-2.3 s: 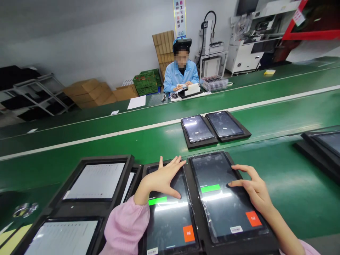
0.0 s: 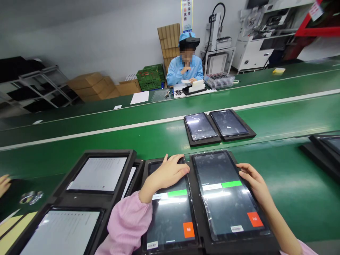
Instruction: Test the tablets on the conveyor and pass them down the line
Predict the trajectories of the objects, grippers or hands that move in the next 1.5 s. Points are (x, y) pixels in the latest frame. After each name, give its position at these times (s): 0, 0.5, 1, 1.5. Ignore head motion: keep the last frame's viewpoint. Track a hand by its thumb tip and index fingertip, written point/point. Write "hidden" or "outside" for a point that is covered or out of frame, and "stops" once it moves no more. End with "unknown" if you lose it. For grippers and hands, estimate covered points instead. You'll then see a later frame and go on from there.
left hand: (187, 168)/(188, 176) (185, 165)/(186, 173) (162, 167)/(171, 156) (155, 174)/(160, 155)
right hand: (238, 172)/(237, 168) (239, 171)/(235, 164) (239, 173)/(233, 164) (226, 189)/(221, 186)

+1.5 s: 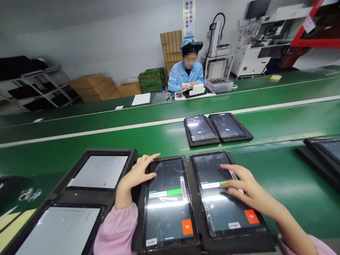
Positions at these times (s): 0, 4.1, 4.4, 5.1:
black foam tray with two tablets: (195, 200) (303, 135) stops
black foam tray with two tablets: hidden (204, 195) (197, 200) (200, 205)
left hand: (155, 173)/(161, 155) (153, 188)/(160, 187) (158, 169)/(159, 165) (153, 164)/(161, 164)

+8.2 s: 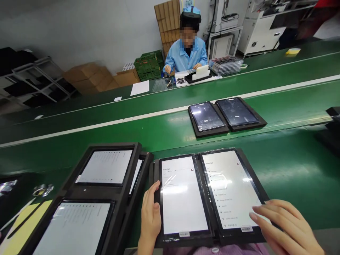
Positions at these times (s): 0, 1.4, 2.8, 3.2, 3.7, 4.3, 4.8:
left hand: (156, 204)/(159, 184) (161, 196)/(152, 179) (171, 202)/(175, 193) (196, 175)/(193, 156) (201, 184)/(197, 159) (184, 153)/(184, 148) (192, 148)/(188, 155)
right hand: (266, 230)/(255, 222) (239, 214)/(228, 189) (262, 183)/(260, 161) (232, 156)/(224, 149) (233, 155)/(222, 157) (239, 153)/(225, 154) (240, 148)/(228, 148)

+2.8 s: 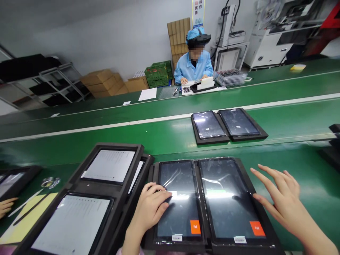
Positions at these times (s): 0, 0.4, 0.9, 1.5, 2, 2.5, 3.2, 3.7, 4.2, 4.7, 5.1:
black foam tray with two tablets: (201, 200) (201, 199) (201, 198) (196, 201) (195, 198) (196, 196) (194, 191) (196, 199) (199, 199) stops
left hand: (167, 204)/(171, 197) (194, 181)/(192, 162) (197, 189)/(196, 165) (183, 158)/(184, 153) (192, 154)/(188, 161) (195, 162)/(196, 159) (181, 160)/(186, 149) (180, 180)/(186, 176) (193, 181)/(192, 177) (191, 172)/(194, 172) (179, 181)/(184, 163)
right hand: (257, 194)/(255, 172) (231, 165)/(223, 157) (231, 164)/(221, 166) (237, 162)/(224, 163) (238, 158)/(227, 157) (229, 155)/(229, 161) (231, 159)/(222, 159) (238, 172)/(227, 168) (241, 181)/(239, 178) (242, 179)/(238, 172) (246, 184)/(239, 178)

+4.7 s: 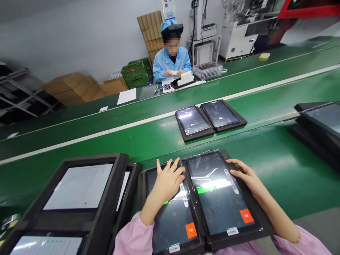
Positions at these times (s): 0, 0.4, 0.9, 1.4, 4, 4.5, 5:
black foam tray with two tablets: (194, 200) (193, 200) (194, 201) (194, 200) (266, 141) outside outside
left hand: (181, 174)/(185, 172) (171, 185)/(174, 165) (173, 191)/(175, 167) (142, 190)/(143, 170) unknown
right hand: (230, 170)/(227, 163) (235, 175)/(228, 170) (232, 188)/(224, 185) (220, 225)/(208, 205) (329, 172)/(314, 170) outside outside

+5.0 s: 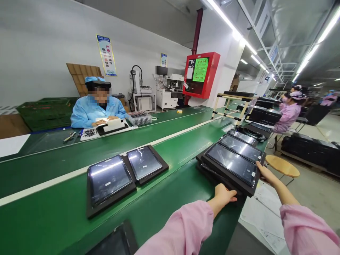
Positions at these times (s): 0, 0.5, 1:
left hand: (232, 190)/(230, 190) (208, 173)/(195, 159) (206, 165)/(200, 156)
right hand: (256, 156)/(258, 164) (235, 188)/(257, 172) (231, 188)/(251, 189)

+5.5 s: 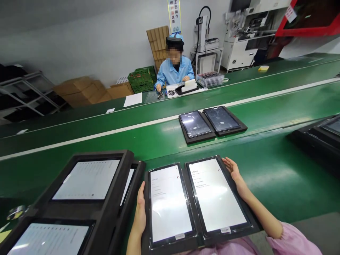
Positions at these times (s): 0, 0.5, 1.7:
left hand: (138, 195)/(142, 182) (147, 200)/(141, 182) (156, 208)/(145, 185)
right hand: (232, 171)/(225, 159) (209, 230)/(196, 204) (219, 220)/(209, 203)

